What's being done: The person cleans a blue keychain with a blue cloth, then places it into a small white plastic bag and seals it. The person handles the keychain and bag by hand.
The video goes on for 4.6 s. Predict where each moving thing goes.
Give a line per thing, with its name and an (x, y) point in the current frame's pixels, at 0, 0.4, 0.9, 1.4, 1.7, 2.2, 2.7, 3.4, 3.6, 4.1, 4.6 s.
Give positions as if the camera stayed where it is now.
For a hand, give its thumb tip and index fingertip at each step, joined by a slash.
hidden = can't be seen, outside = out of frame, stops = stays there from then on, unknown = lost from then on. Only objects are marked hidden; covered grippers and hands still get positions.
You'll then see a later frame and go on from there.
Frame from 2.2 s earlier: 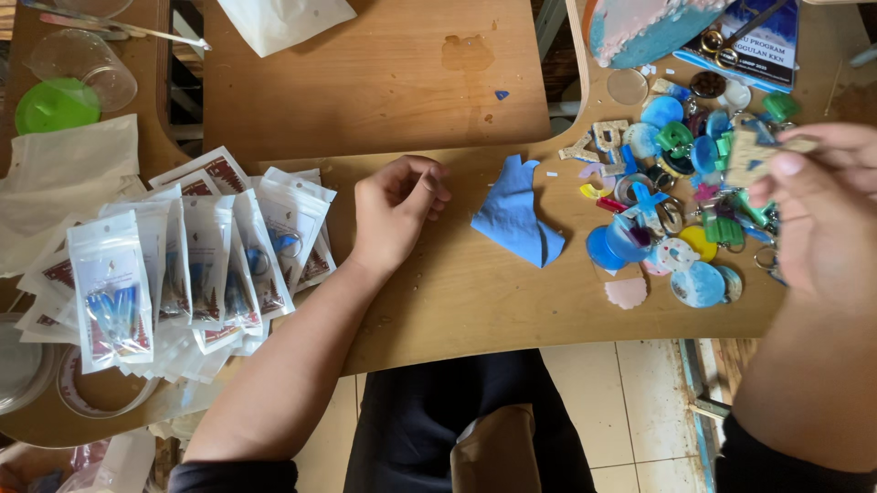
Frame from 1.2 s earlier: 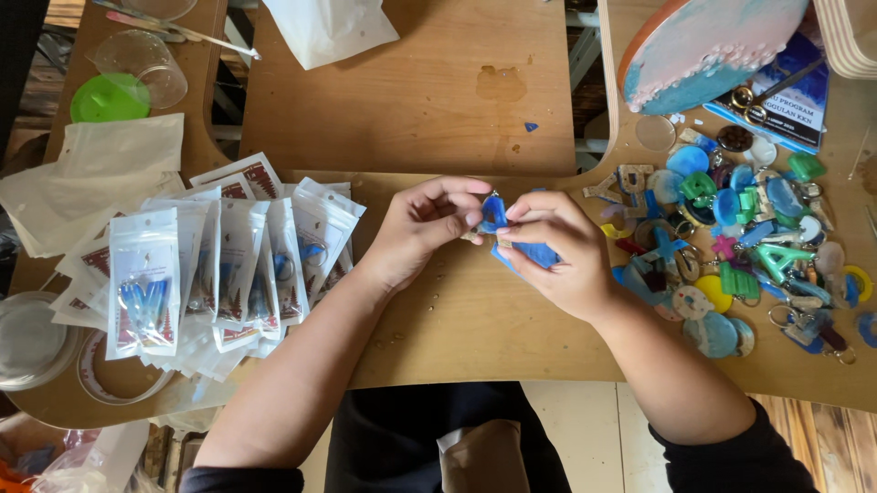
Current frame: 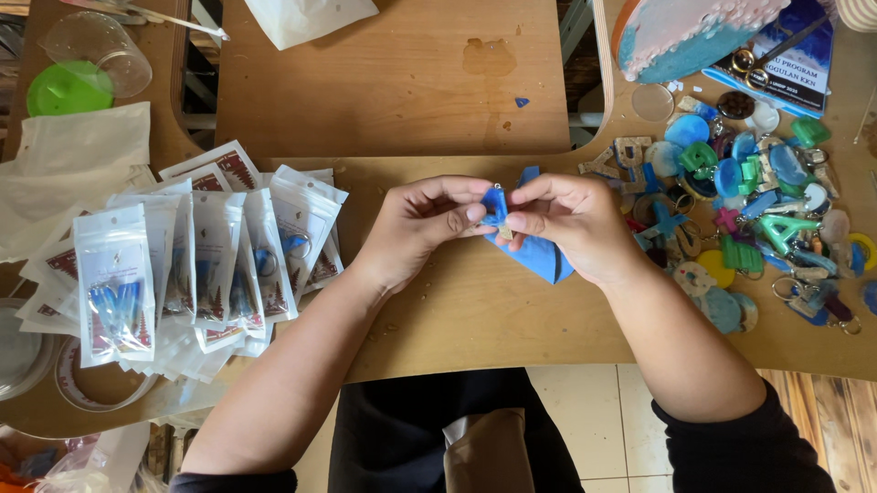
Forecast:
blue and beige letter A keychain: (495, 211) (496, 204) (491, 214) (478, 205) (477, 204) (477, 206) (478, 207) (483, 207) (483, 207) (492, 217) (483, 205)
blue cleaning cloth: (540, 252) (540, 252) (540, 252) (540, 252) (525, 240) (534, 243) (572, 214) (542, 207) (535, 207) (516, 207) (520, 222)
left hand: (484, 212)/(490, 185) (486, 216)/(493, 182) (476, 213)/(485, 191) (465, 200)/(472, 182) (462, 198)/(471, 183) (464, 199)/(473, 184) (464, 200)/(473, 185) (464, 203)/(478, 187) (462, 203)/(478, 187) (477, 216)/(489, 195) (469, 205)/(478, 185)
right hand: (509, 225)/(506, 208) (515, 213)/(512, 200) (516, 215)/(513, 208) (562, 197)/(555, 190) (525, 222)/(502, 197) (528, 227)/(531, 215) (578, 193)/(581, 198) (535, 194)/(530, 180) (527, 199)/(518, 185) (518, 205)/(503, 198) (513, 219)/(502, 225)

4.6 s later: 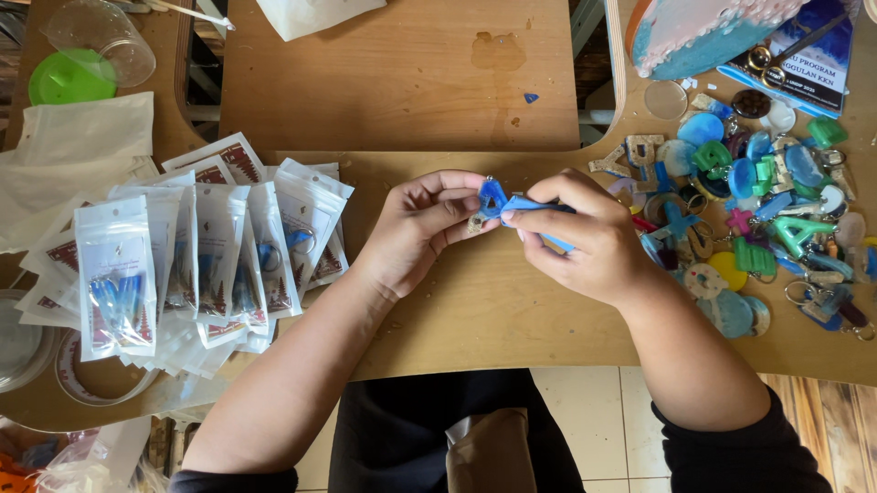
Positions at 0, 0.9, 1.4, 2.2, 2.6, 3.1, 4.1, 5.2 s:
blue and beige letter A keychain: (492, 203) (495, 210) (502, 224) (496, 211) (501, 221) (499, 212) stops
blue cleaning cloth: (540, 222) (541, 222) (537, 216) (549, 235) (536, 219) (531, 238) (528, 230) (525, 244)
left hand: (477, 202)/(487, 182) (482, 208)/(494, 190) (492, 220)/(503, 201) (480, 208)/(491, 192) (490, 212)/(503, 200) (487, 209)/(498, 198) stops
right hand: (523, 217)/(512, 224) (532, 217)/(515, 226) (530, 211)/(510, 213) (530, 234)/(514, 246) (527, 214)/(511, 210) (505, 227)/(493, 230) (511, 223)/(494, 222) (502, 236)/(489, 242)

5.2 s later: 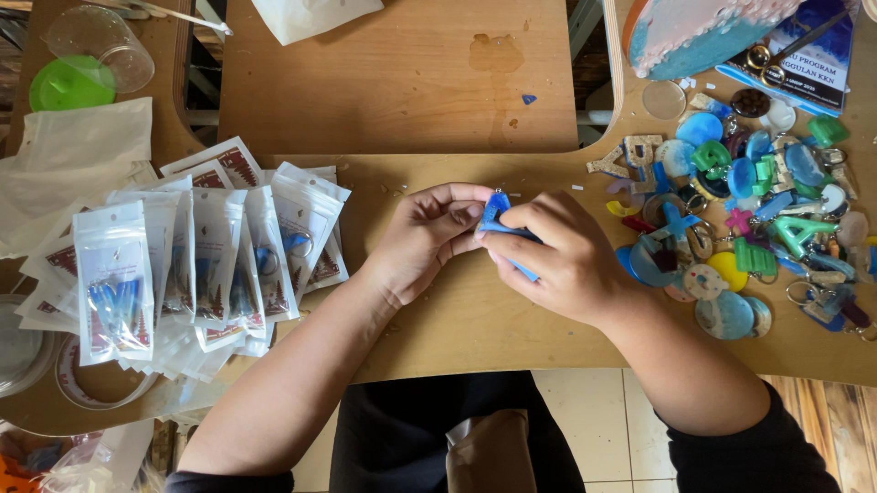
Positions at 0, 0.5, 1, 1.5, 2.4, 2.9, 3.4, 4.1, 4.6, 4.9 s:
blue cleaning cloth: (517, 246) (531, 221) (525, 236) (536, 236) (528, 230) (534, 222) (513, 251) (524, 238) (531, 228) (533, 232)
right hand: (498, 238)/(485, 244) (518, 213)/(506, 208) (510, 225)/(493, 225) (523, 224)/(512, 231) (518, 220)/(504, 220) (522, 211)/(508, 203) (497, 244)/(490, 247) (507, 228)/(491, 228) (517, 215)/(504, 212) (516, 220)/(505, 218)

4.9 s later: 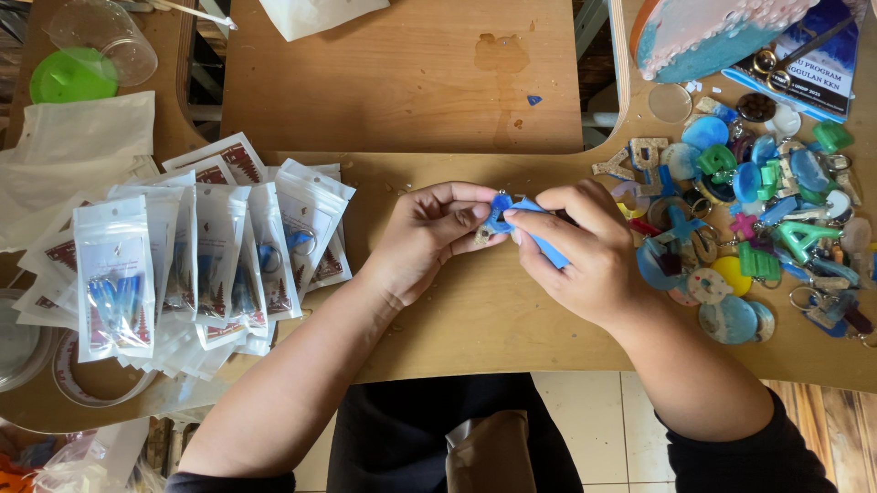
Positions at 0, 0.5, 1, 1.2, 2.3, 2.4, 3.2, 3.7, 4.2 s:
blue cleaning cloth: (540, 233) (543, 243) (521, 247) (528, 237) (529, 229) (534, 226) (561, 214) (554, 222) (550, 228)
left hand: (489, 208)/(499, 195) (474, 192)/(486, 182) (487, 205)/(495, 194) (491, 206)/(497, 194) (487, 207)/(499, 183) (485, 201)/(501, 187) (492, 206)/(506, 191) stops
right hand: (523, 221)/(513, 219) (527, 230)/(515, 236) (511, 236)/(494, 242) (515, 229)/(502, 230) (513, 225)/(504, 220) (516, 222)/(507, 214) (536, 201)/(539, 192) (536, 205)/(530, 201) (533, 206)/(523, 203)

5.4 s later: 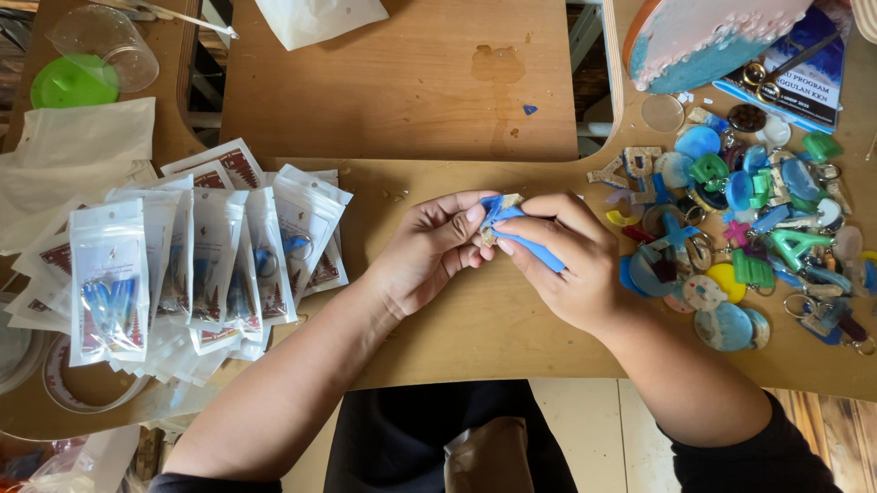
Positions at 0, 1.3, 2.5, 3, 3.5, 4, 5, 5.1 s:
blue and beige letter A keychain: (495, 212) (488, 205) (488, 203) (497, 205) (506, 229) (500, 220) (500, 216) (499, 224)
blue cleaning cloth: (530, 244) (528, 242) (523, 249) (539, 234) (567, 219) (559, 226) (533, 252) (543, 241)
left hand: (481, 210)/(500, 200) (475, 202)/(490, 193) (474, 201)/(489, 194) (482, 206)/(500, 206) (497, 225)/(510, 239) (487, 218)/(502, 236) stops
right hand: (506, 232)/(500, 223) (506, 236)/(498, 224) (502, 243)/(493, 235) (517, 226)/(513, 213) (538, 207)/(536, 198) (537, 213)/(531, 202) (508, 240)/(500, 236) (522, 226)/(513, 219)

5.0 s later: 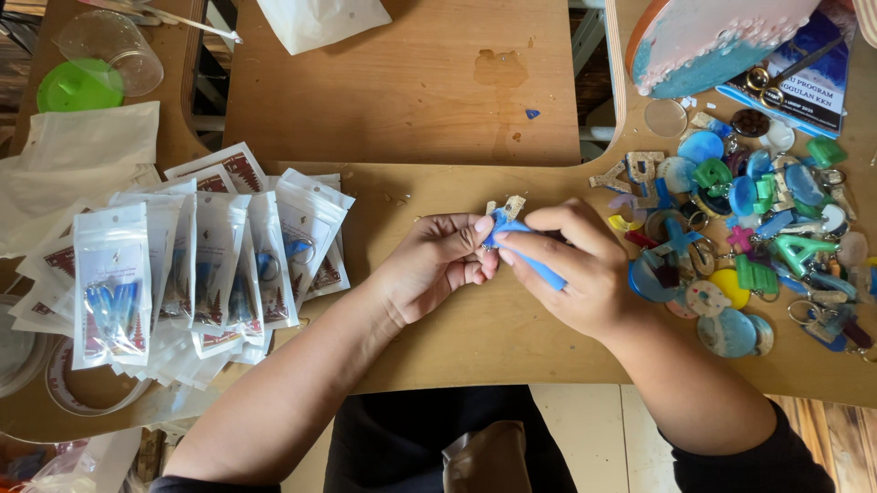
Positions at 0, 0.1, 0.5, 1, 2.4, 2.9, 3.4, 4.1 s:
blue cleaning cloth: (534, 257) (545, 246) (542, 248) (537, 251) (554, 232) (538, 250) (562, 231) (558, 236)
right hand: (510, 245)/(502, 241) (524, 231)/(515, 224) (518, 233)/(509, 228) (518, 239)/(507, 235) (535, 219)/(525, 209) (519, 235)/(507, 232) (535, 218)/(534, 200) (536, 214)/(527, 210)

